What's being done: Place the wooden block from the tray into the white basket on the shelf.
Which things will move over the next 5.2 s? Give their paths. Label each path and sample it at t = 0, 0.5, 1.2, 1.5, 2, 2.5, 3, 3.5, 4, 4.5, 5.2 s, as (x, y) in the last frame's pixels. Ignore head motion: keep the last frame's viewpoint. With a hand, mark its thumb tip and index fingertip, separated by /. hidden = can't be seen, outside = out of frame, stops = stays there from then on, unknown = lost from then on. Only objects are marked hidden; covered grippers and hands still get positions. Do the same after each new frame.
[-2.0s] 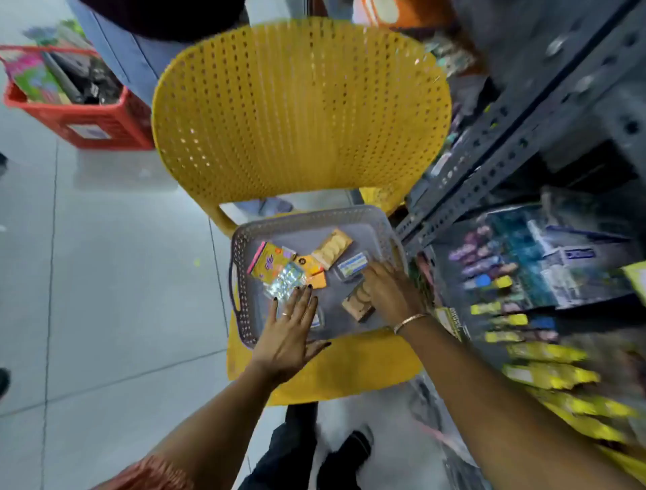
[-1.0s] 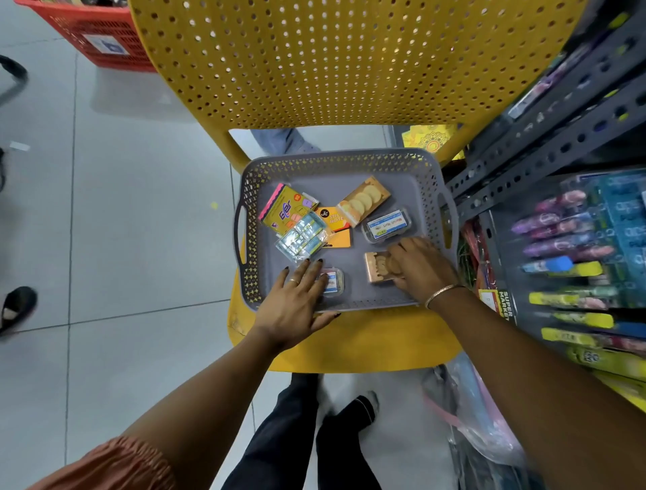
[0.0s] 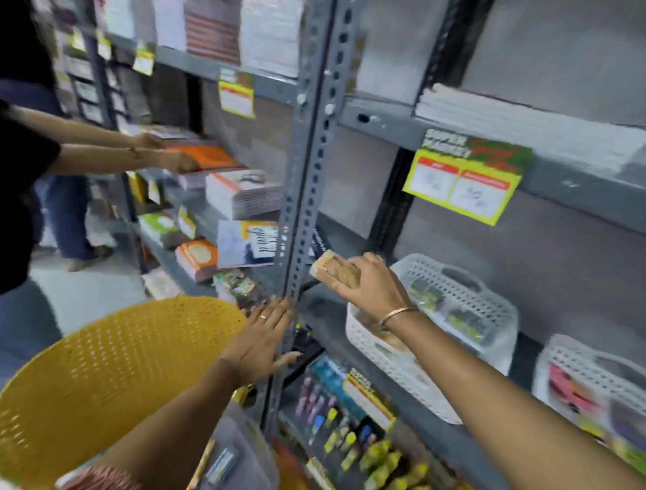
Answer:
brown wooden block with discs: (335, 270) (384, 311) (377, 317) (377, 317) (379, 317) (384, 321) stops
light wooden block with discs: (196, 460) (196, 460) (196, 460) (196, 460) (196, 460) (196, 460) (196, 460) (196, 460) (190, 474) (189, 467) (215, 345)
left hand: (302, 343)/(285, 317) (343, 361)/(337, 312) (343, 349)/(331, 321) (343, 348)/(328, 325) (344, 350)/(333, 316) (334, 354)/(329, 317) (205, 470)/(184, 453) outside outside outside (205, 452)/(189, 422)
right hand: (326, 279)/(349, 280) (373, 321)/(395, 311) (383, 344)/(384, 304) (385, 341)/(383, 302) (381, 341)/(378, 301) (354, 293)/(368, 267) (240, 377)/(236, 351) (209, 471)/(200, 456) (205, 473)/(183, 454) (203, 467)/(190, 450) (205, 359)/(227, 341)

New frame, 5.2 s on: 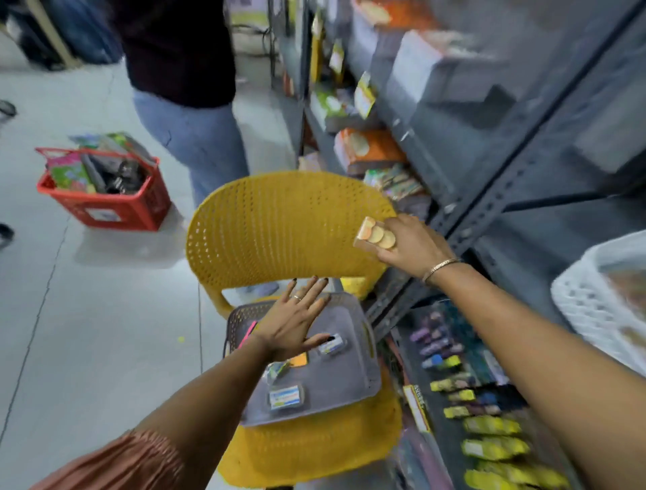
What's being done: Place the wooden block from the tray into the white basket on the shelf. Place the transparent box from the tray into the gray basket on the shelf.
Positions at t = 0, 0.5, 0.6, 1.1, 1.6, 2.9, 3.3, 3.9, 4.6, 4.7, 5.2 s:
light wooden block with discs: (376, 235) outside outside outside outside outside stops
small transparent box with label: (331, 346) (331, 346) (331, 346) (331, 346) (331, 346) (331, 346) (331, 346) (326, 351) (346, 327) (360, 318) outside
left hand: (334, 331)/(323, 297) (496, 309)/(482, 258) (513, 316)/(501, 266) (529, 314)/(528, 254) (529, 314)/(535, 251) (402, 320)/(388, 278) (301, 396)/(288, 374) (295, 423)/(289, 382) (306, 417)/(300, 371) (316, 410)/(310, 363) (500, 465)/(480, 368)
right hand: (360, 246)/(382, 237) outside outside outside outside (491, 260)/(501, 221) (347, 337)/(341, 315) (343, 359)/(334, 344) (354, 337)/(354, 317) (372, 328)/(372, 307) outside

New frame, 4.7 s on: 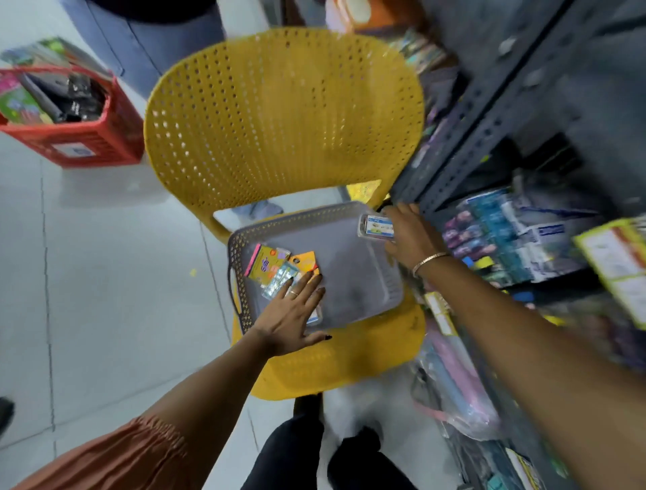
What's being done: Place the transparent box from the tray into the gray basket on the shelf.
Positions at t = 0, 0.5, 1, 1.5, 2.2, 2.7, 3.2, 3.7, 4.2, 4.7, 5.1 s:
small transparent box with label: (314, 315) (314, 315) (314, 315) (314, 315) (314, 315) (314, 315) (314, 315) (314, 315) (314, 315) (300, 318) (298, 318)
left hand: (336, 327)/(324, 282) (584, 376)/(553, 263) unknown
right hand: (392, 235)/(391, 211) outside unknown

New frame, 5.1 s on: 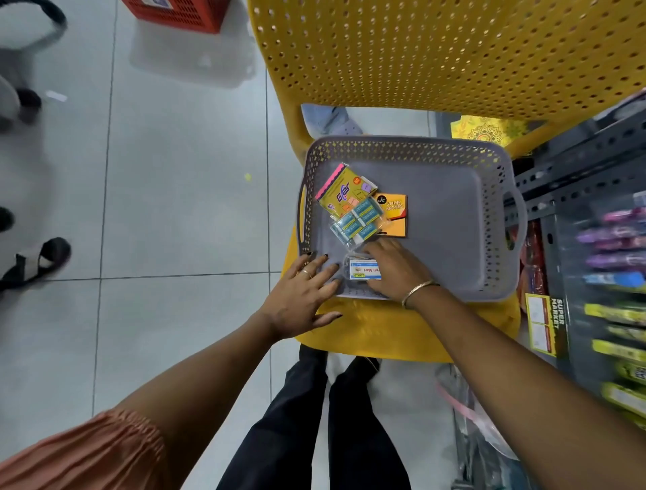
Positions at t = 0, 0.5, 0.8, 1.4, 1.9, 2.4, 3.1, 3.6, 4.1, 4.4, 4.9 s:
small transparent box with label: (364, 269) (375, 263) (466, 209) hidden hidden hidden hidden hidden hidden hidden hidden
left hand: (341, 309)/(334, 278) (341, 309)/(335, 277) (376, 278)/(369, 231) unknown
right hand: (367, 283)/(365, 250) (377, 271)/(377, 237) (463, 226)/(471, 177) unknown

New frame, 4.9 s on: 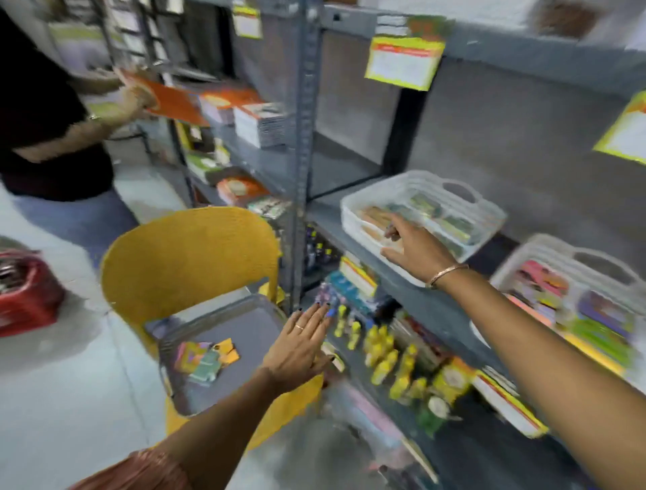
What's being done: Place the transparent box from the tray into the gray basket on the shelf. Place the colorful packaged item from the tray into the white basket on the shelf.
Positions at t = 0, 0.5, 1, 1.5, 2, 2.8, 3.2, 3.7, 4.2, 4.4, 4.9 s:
clear packet of blue-green erasers: (207, 367) (207, 367) (207, 371) (210, 379) (222, 331) (386, 187) (456, 214) (443, 236) (443, 241) stops
left hand: (326, 353)/(317, 324) (227, 389)/(215, 365) (220, 417)/(208, 402) (220, 415)/(208, 402) (219, 390)/(207, 376) (334, 248)/(331, 225) (346, 239)/(340, 223) (346, 243)/(339, 230) (344, 244)/(340, 225) (326, 248)/(322, 228) (248, 383)/(238, 365)
right hand: (373, 252)/(373, 219) (243, 317)/(239, 297) (221, 358)/(216, 367) (225, 372)/(211, 364) (233, 334)/(228, 314) (385, 202)/(396, 182) (449, 226)/(464, 215) (438, 252)/(448, 230) (406, 206)/(412, 191) (347, 177)/(351, 172) (247, 301)/(244, 289)

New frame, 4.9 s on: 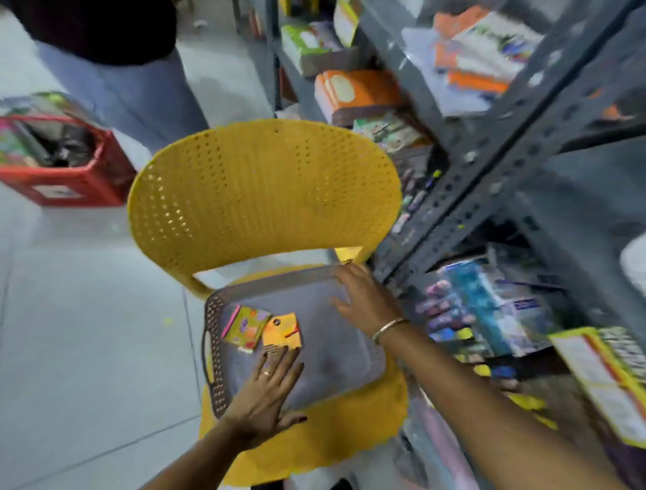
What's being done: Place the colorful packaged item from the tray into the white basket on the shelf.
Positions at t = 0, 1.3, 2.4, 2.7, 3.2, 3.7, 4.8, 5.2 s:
orange sticky note pack: (282, 332) (322, 329) hidden outside outside outside hidden hidden
left hand: (309, 418)/(298, 371) (291, 402)/(285, 361) outside outside outside outside (267, 419)/(251, 392) (268, 418)/(254, 389)
right hand: (333, 300)/(332, 277) (329, 352)/(333, 310) unknown

